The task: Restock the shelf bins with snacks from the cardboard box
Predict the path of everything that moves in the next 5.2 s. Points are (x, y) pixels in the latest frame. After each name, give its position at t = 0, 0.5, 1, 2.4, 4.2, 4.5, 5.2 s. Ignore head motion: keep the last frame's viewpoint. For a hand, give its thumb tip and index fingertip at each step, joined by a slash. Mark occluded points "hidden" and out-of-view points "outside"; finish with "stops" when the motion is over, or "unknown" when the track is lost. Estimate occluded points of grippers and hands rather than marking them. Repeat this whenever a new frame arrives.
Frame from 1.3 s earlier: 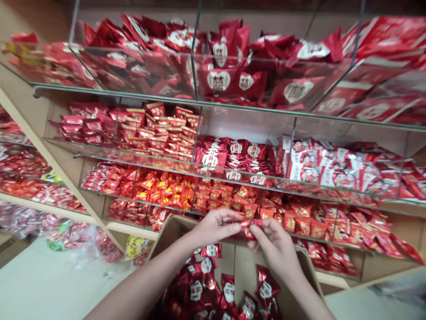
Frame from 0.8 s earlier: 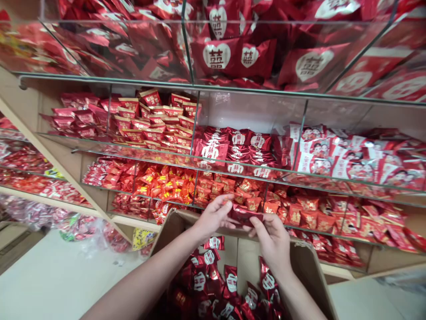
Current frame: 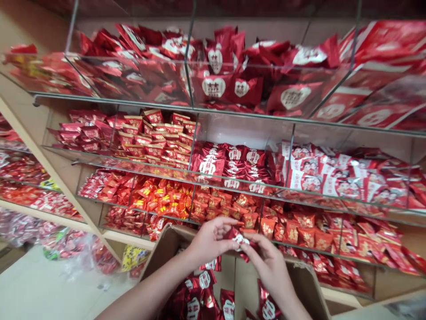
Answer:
red snack packet with white heart label: (240, 240) (237, 249) hidden hidden hidden hidden hidden
red snack packet with white heart label: hidden hidden hidden hidden (231, 267) (233, 232) (239, 238)
left hand: (241, 244)/(235, 219) (238, 261)/(240, 229) (223, 225)/(225, 213) (224, 238)/(230, 239) (237, 250)/(242, 232) (237, 225)/(237, 224) (243, 245)/(242, 232)
right hand: (245, 245)/(247, 235) (239, 251)/(234, 251) (255, 149)/(252, 139) unknown

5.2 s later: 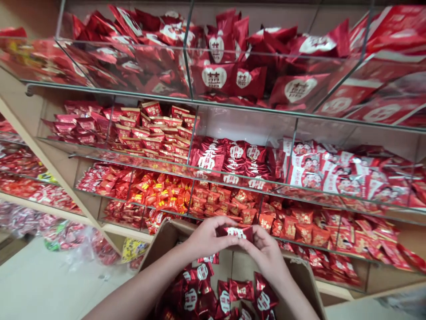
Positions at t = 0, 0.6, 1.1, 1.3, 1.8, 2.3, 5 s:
red snack packet with white heart label: (236, 233) (253, 153) hidden hidden hidden hidden hidden
left hand: (240, 240)/(239, 227) (229, 227)/(230, 223) (226, 236)/(231, 234) (227, 237)/(232, 235) (226, 239)/(231, 238) (229, 244)/(234, 242) (229, 239)/(233, 239)
right hand: (240, 239)/(243, 237) (258, 158)/(259, 158) (255, 156)/(253, 151) (256, 155)/(254, 149) (256, 151)/(252, 150) (250, 149)/(247, 150) (221, 281)/(219, 281)

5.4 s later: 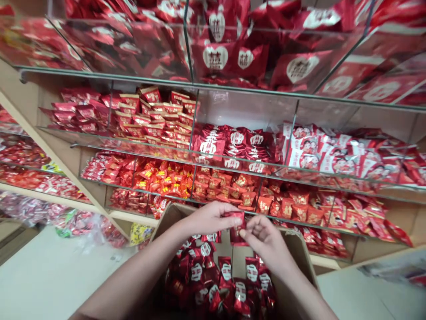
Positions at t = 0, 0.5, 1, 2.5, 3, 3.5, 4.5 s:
red snack packet with white heart label: (236, 228) (235, 213) (238, 214) (237, 142) hidden hidden hidden
left hand: (241, 219)/(245, 219) (239, 210)/(237, 204) (233, 225)/(241, 209) (226, 214)/(233, 208) (225, 219)/(232, 218) stops
right hand: (241, 236)/(248, 234) (248, 219)/(252, 212) (249, 216)/(249, 212) (245, 140)/(237, 139) (230, 129)/(223, 129) (246, 131)/(241, 131) (247, 133)/(239, 131)

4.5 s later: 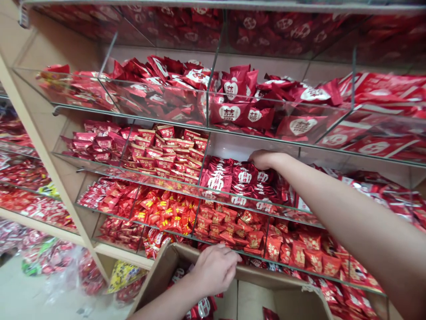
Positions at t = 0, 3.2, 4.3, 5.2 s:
red snack packet with white heart label: hidden (254, 308) (251, 269) (266, 252)
left hand: (232, 266)/(240, 264) (243, 249)/(249, 246) (258, 262)/(248, 233) (248, 253)/(245, 236)
right hand: (253, 166)/(246, 163) (258, 296)/(262, 294) (263, 262)/(262, 262) (269, 259)/(270, 243)

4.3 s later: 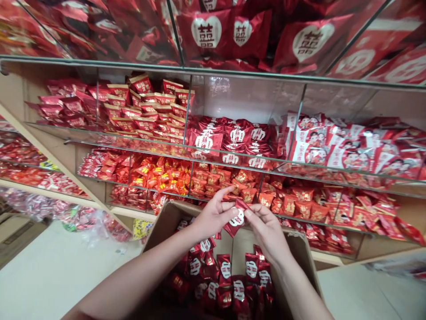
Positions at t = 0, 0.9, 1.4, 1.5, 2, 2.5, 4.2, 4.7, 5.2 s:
red snack packet with white heart label: (236, 218) (250, 203) hidden hidden hidden hidden hidden hidden hidden
left hand: (242, 212)/(236, 189) (233, 205)/(232, 192) (229, 215)/(236, 205) (229, 216)/(236, 206) (228, 219)/(237, 216) (228, 221)/(236, 219) (229, 225)/(237, 225) (229, 225)/(237, 225) (230, 208)/(236, 209)
right hand: (248, 212)/(248, 212) (251, 208)/(254, 195) (247, 130)/(251, 127) (244, 136)/(249, 130) (255, 140)/(252, 133) (249, 132)/(247, 127) unknown

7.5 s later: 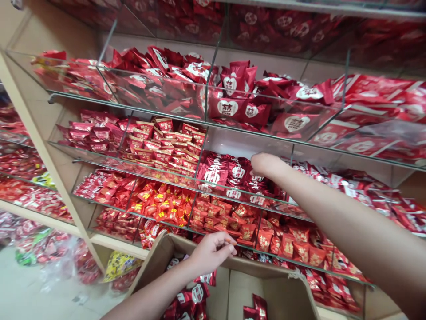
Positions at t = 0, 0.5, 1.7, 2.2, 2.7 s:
right hand: (251, 174)/(252, 167) (250, 174)/(255, 166) (243, 173)/(242, 164) (247, 171)/(241, 167) (236, 169)/(230, 159)

